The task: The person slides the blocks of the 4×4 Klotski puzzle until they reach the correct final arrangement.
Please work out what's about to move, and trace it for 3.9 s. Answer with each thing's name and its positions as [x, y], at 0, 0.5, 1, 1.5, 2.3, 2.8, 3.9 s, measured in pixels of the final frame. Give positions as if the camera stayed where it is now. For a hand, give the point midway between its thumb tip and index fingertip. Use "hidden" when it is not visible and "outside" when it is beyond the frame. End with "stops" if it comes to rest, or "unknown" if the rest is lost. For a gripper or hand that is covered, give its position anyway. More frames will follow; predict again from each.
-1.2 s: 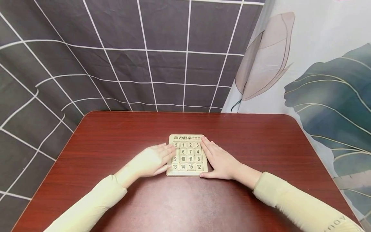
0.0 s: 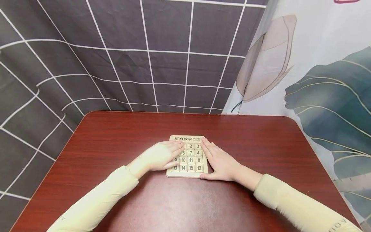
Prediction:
left hand: [184, 156] [179, 155] [194, 155] [188, 155] [196, 155] [196, 157] [197, 163]

